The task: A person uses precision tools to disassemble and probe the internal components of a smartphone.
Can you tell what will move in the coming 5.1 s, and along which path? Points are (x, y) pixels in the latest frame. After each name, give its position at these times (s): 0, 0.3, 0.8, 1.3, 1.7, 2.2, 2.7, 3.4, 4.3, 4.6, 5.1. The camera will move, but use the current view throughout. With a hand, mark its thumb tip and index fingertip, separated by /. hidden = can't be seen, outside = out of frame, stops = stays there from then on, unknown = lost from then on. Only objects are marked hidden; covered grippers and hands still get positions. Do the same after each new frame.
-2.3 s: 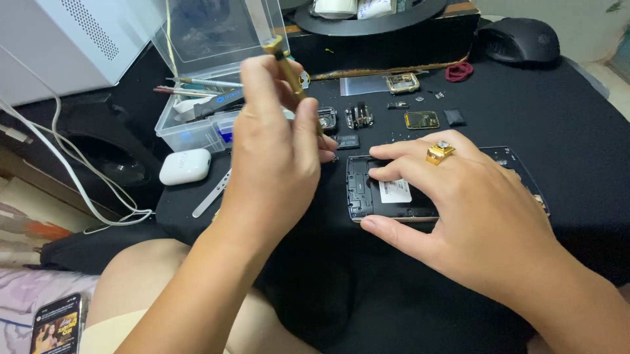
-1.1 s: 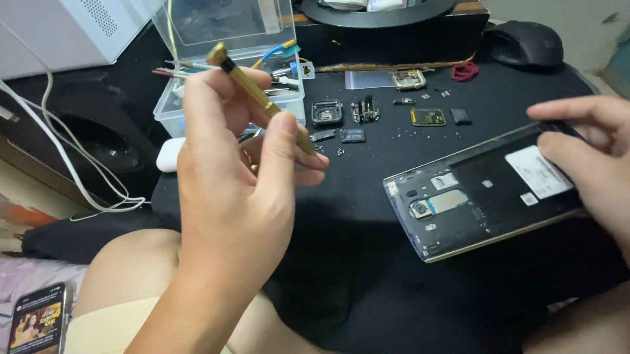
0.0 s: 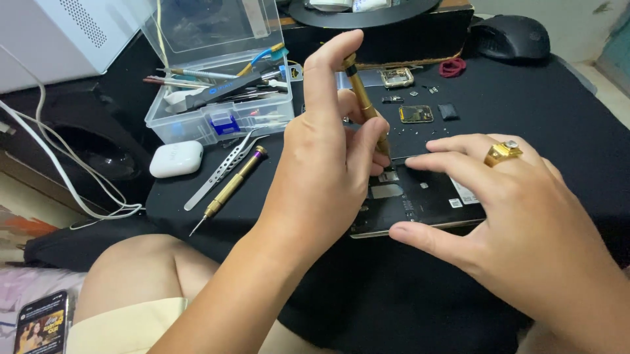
gold precision screwdriver with black band: (368, 111) (367, 112) (387, 112) (391, 103) (391, 106) (380, 104) (310, 93) (336, 107) (328, 111) (341, 110) (345, 110)
left hand: (377, 124)/(349, 32) (375, 124)/(352, 29) (387, 124)/(390, 22) (386, 124)/(400, 21) (398, 127)/(403, 25) (386, 127)/(373, 16) (321, 102)/(308, 74) (342, 119)/(309, 29) (337, 130)/(307, 33) (342, 131)/(338, 33) (347, 126)/(344, 29)
right hand: (399, 239)/(418, 169) (400, 238)/(407, 182) (398, 244)/(409, 184) stops

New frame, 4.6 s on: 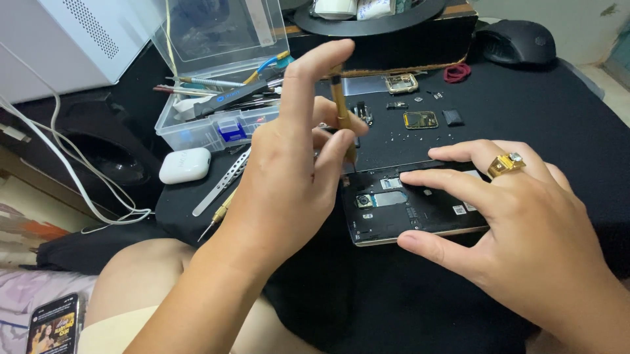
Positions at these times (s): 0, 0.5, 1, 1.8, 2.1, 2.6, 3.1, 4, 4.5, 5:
gold precision screwdriver with black band: (344, 117) (347, 118) (341, 118) (319, 101) (293, 97) (312, 127) (333, 125) (329, 121) (313, 105) (306, 100)
left hand: (345, 138)/(339, 45) (350, 132)/(345, 41) (348, 137)/(331, 41) (334, 111)/(315, 80) (306, 102)/(278, 63) (320, 138)/(277, 57) (328, 148)/(323, 50) (337, 139)/(315, 46) (321, 122)/(282, 35) (321, 101)/(295, 74)

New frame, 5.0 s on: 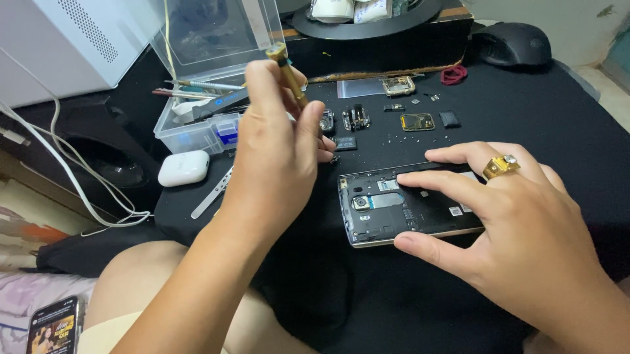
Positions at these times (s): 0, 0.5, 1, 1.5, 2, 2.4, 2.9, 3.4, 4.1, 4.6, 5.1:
gold precision screwdriver with black band: (303, 103) (331, 135) (340, 138) (349, 137) (351, 142) (346, 148) (367, 147) (359, 141) (361, 136) (356, 138) (308, 111)
left hand: (318, 104)/(292, 77) (340, 145)/(297, 60) (349, 148)/(310, 65) (352, 156)/(336, 57) (360, 157)/(339, 62) (343, 165)/(321, 76) (357, 172)/(373, 78) (368, 163)/(356, 66) (369, 163)/(357, 55) (367, 167)/(341, 57) (319, 127)/(301, 78)

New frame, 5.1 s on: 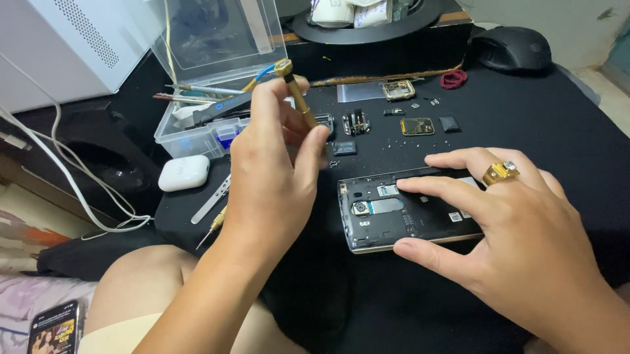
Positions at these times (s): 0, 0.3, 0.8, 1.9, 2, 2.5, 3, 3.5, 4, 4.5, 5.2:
gold precision screwdriver with black band: (308, 117) (308, 114) (291, 155) (306, 192) (314, 193) (337, 190) (336, 190) (327, 193) (295, 126) (292, 113) (379, 176)
left hand: (319, 133)/(300, 85) (322, 121)/(301, 101) (303, 165)/(237, 82) (323, 202)/(266, 121) (326, 204)/(277, 118) (337, 214)/(332, 108) (336, 218)/(331, 112) (327, 213)/(300, 105) (310, 142)/(299, 108) (310, 113)/(284, 89) (393, 196)/(357, 96)

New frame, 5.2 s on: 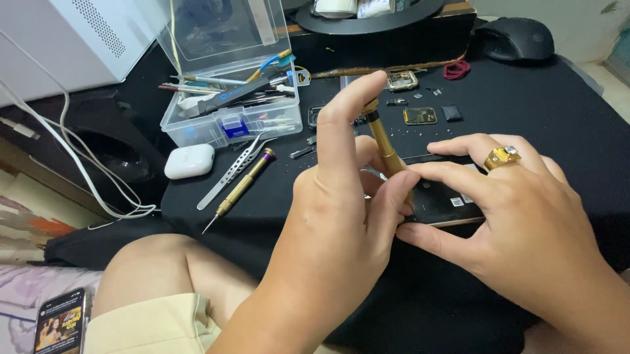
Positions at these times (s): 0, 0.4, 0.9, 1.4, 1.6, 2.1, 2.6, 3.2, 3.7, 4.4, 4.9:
gold precision screwdriver with black band: (391, 157) (421, 160) (427, 165) (423, 161) (420, 161) (349, 112) (397, 153) (411, 157) (415, 164) (400, 160) (403, 160)
left hand: (404, 178)/(371, 74) (406, 195)/(438, 78) (432, 196)/(456, 93) (427, 191)/(445, 82) (424, 197)/(438, 81) (361, 131)/(308, 19) (404, 184)/(388, 61) (416, 189)/(421, 72) (415, 193)/(427, 85) (407, 192)/(397, 76) (409, 196)/(405, 78)
right hand: (403, 239)/(415, 184) (404, 237)/(414, 174) (417, 236)/(424, 187) (403, 237)/(423, 187) (408, 236)/(422, 184) (403, 239)/(413, 185) stops

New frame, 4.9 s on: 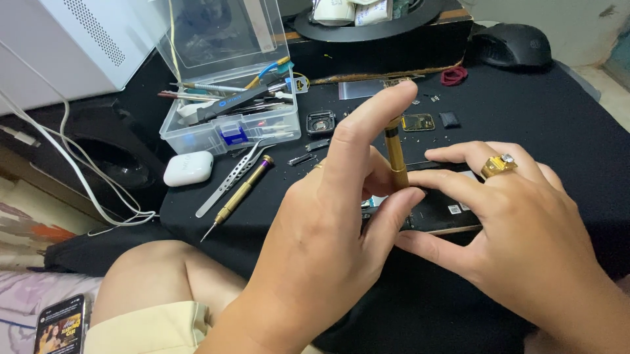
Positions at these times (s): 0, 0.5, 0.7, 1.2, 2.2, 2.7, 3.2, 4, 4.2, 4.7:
gold precision screwdriver with black band: (399, 167) (403, 167) (414, 170) (408, 167) (398, 162) (314, 113) (307, 102) (249, 135) (252, 136) (270, 119)
black smartphone with back cover removed: (437, 201) (437, 200) (437, 200) (437, 199) (436, 198) hidden hidden (505, 184) (492, 210) (432, 195)
left hand: (405, 202)/(399, 88) (410, 200)/(407, 88) (406, 205)/(432, 97) (413, 201)/(419, 91) (416, 187)/(395, 82) (359, 131)/(325, 43) (319, 97)/(296, 67) (262, 127)/(237, 110) (263, 129)/(241, 110) (291, 118)/(266, 96)

